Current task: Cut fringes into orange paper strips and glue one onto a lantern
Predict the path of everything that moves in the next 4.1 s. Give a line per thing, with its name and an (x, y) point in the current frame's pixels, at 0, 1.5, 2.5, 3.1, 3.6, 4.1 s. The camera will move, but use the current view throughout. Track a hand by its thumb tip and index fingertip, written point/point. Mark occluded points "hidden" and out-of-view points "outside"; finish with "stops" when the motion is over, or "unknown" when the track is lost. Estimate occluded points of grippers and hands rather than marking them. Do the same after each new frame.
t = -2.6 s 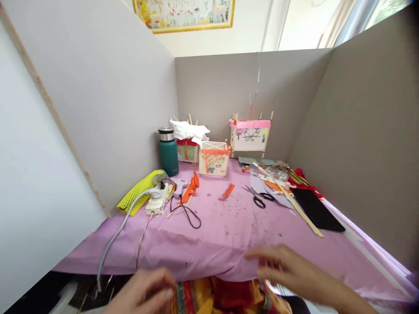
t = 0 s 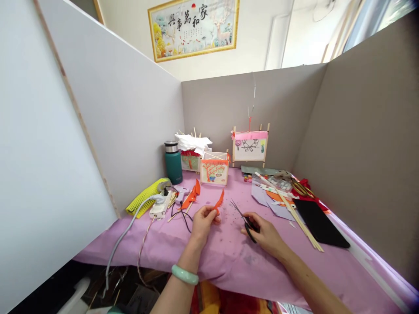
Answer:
black-handled scissors: (245, 222) (229, 224) stops
right hand: (244, 228)/(243, 218) (225, 233)/(225, 222) stops

